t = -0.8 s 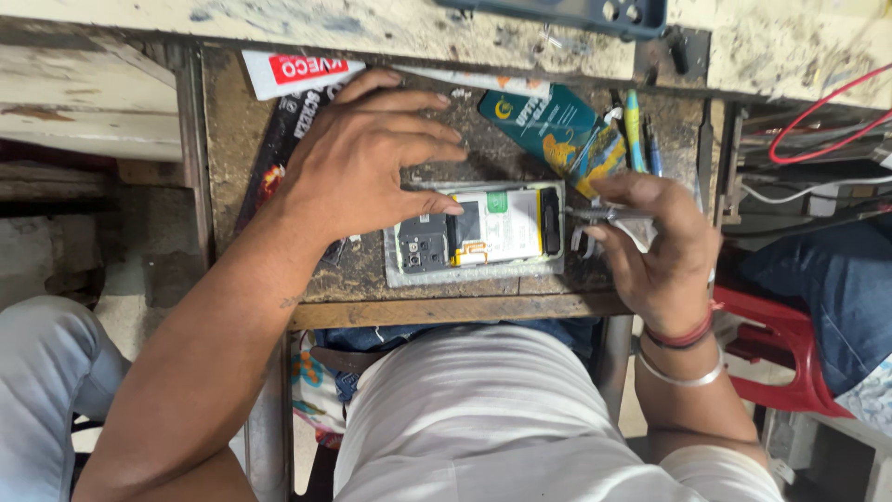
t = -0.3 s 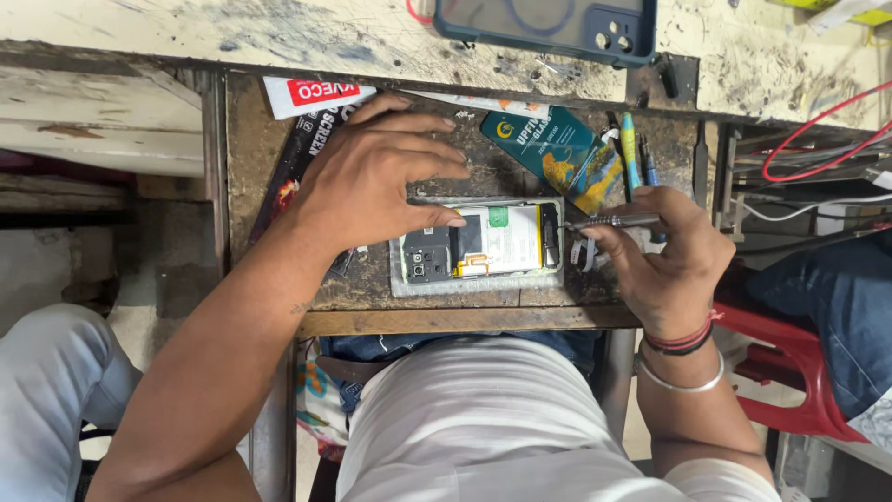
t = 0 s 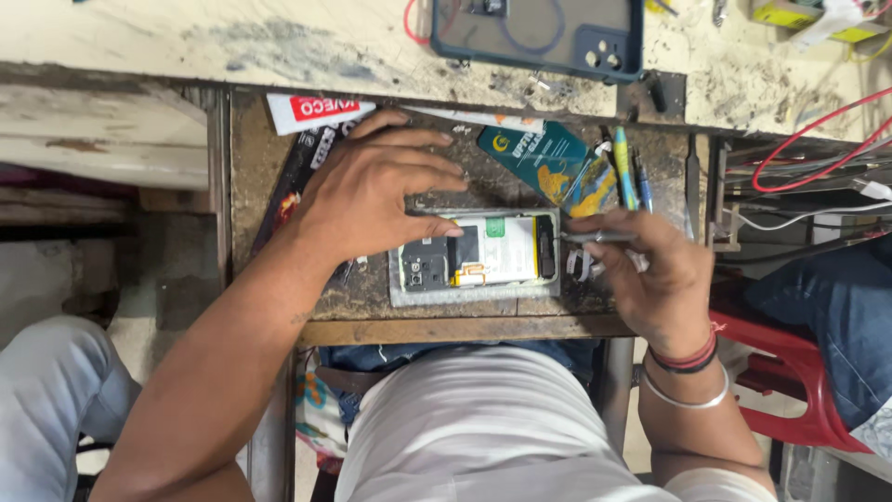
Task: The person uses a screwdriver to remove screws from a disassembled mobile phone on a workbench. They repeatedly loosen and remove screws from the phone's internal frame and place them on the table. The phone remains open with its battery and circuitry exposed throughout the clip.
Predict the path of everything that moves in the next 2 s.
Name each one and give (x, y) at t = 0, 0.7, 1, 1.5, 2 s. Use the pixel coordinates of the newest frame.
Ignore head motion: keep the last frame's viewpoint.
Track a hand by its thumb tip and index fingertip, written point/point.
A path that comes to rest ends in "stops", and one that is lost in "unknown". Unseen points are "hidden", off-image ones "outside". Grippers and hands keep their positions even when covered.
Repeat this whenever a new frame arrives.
slim metal screwdriver: (602, 237) (670, 212) (603, 225) (586, 215) (586, 215)
left hand: (451, 238)/(460, 189) (454, 237)/(460, 193) (460, 206)/(456, 186) (447, 186)/(445, 178) (449, 189)/(446, 182)
right hand: (586, 247)/(620, 212) (625, 224)/(690, 180) (611, 217)/(629, 180) outside outside

